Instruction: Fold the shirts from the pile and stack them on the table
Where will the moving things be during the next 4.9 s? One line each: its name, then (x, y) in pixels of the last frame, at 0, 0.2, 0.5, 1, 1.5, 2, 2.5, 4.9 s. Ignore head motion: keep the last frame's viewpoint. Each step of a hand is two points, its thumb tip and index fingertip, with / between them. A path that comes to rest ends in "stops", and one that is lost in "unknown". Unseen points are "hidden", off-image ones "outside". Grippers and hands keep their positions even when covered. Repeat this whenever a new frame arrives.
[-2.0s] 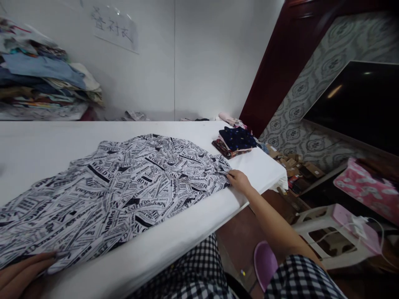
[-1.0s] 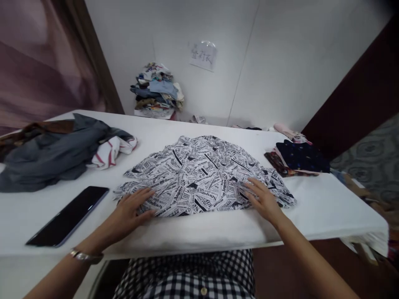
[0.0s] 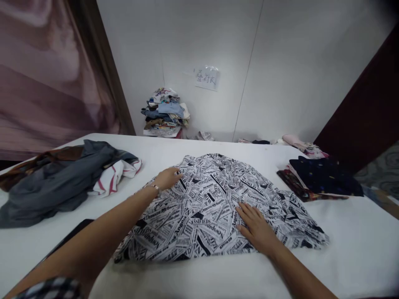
black and white newspaper-print shirt: (215, 208) (221, 206) (220, 204) (224, 199) (207, 197) (207, 210) (209, 207) (195, 224)
left hand: (182, 175)/(180, 171) (188, 160)/(185, 160) (203, 157)/(200, 155) (204, 137)/(202, 138) (239, 202)/(237, 207) (198, 168)/(199, 165) (196, 165)/(196, 160) (147, 243)/(155, 248)
right hand: (239, 227)/(235, 208) (239, 227)/(235, 207) (239, 227)/(235, 208) (238, 226)/(234, 206) (239, 217)/(245, 193) (260, 172)/(259, 173) (278, 156)/(277, 153) unknown

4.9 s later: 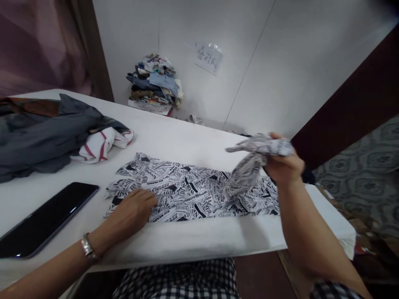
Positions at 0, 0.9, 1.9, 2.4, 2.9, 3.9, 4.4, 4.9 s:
black and white newspaper-print shirt: (196, 191) (197, 191) (192, 191) hidden hidden (224, 190) (234, 192) (246, 195)
left hand: (147, 207)/(154, 211) (154, 173)/(154, 173) unknown

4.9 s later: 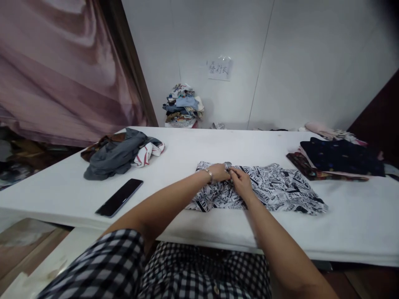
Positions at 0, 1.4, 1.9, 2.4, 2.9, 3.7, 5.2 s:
black and white newspaper-print shirt: (259, 188) hidden (236, 185) (193, 179) (227, 178) hidden (216, 180)
right hand: (231, 172)/(228, 169) (205, 199)/(205, 197) (212, 199)/(205, 190) (200, 196)/(197, 188) (227, 193)/(224, 190) (228, 199)/(230, 188) (227, 198)/(228, 199)

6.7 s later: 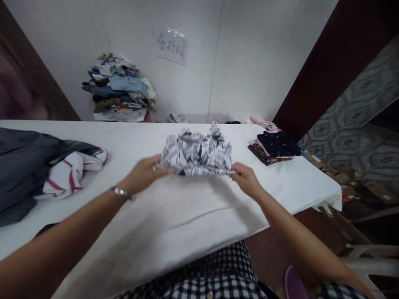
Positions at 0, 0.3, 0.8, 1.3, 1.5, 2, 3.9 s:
black and white newspaper-print shirt: (196, 154) (195, 194) (194, 195) (195, 194) (196, 194) (196, 193) (275, 152)
left hand: (175, 172)/(174, 163) (177, 223)/(178, 219) (168, 183)/(166, 187) (182, 170)/(181, 171) (180, 171)/(174, 172) (180, 230)/(184, 213) unknown
right hand: (230, 176)/(227, 177) (231, 211)/(225, 215) (224, 195)/(225, 183) (216, 182)/(212, 172) (219, 181)/(218, 173) (224, 221)/(217, 220) (276, 151)/(276, 145)

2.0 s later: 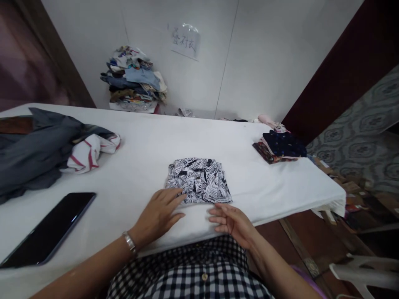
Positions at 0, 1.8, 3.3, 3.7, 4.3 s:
black and white newspaper-print shirt: (198, 180) (268, 148) (280, 139) (284, 140) (287, 144)
right hand: (222, 207)/(216, 206) (278, 147)/(279, 142) (297, 144)/(297, 144) (298, 151)/(302, 147) (224, 179)/(218, 179)

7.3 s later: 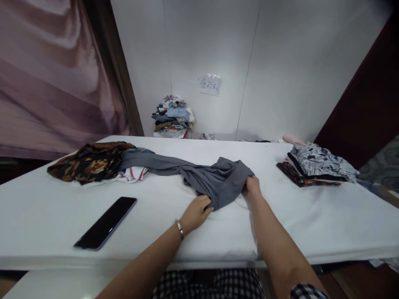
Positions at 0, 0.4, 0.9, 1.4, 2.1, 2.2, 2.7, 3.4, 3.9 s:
gray long-sleeved shirt: (215, 180) (207, 182) (209, 182) (212, 183) (218, 185) (218, 184) (223, 187) (235, 200) (239, 133)
left hand: (211, 206)/(209, 210) (218, 218)/(221, 200) (215, 216)/(216, 204) (215, 211)/(217, 196) (194, 184)/(192, 181) (197, 185)/(195, 183) (238, 211)/(235, 217) (228, 165)/(232, 166) (191, 86)/(191, 83)
right hand: (244, 176)/(244, 175) (230, 173)/(229, 165) (192, 186)/(189, 186) (258, 167)/(258, 168) (266, 198)/(268, 189) (253, 208)/(252, 198) (239, 211)/(241, 195) (275, 221)/(267, 198) (357, 130)/(361, 113)

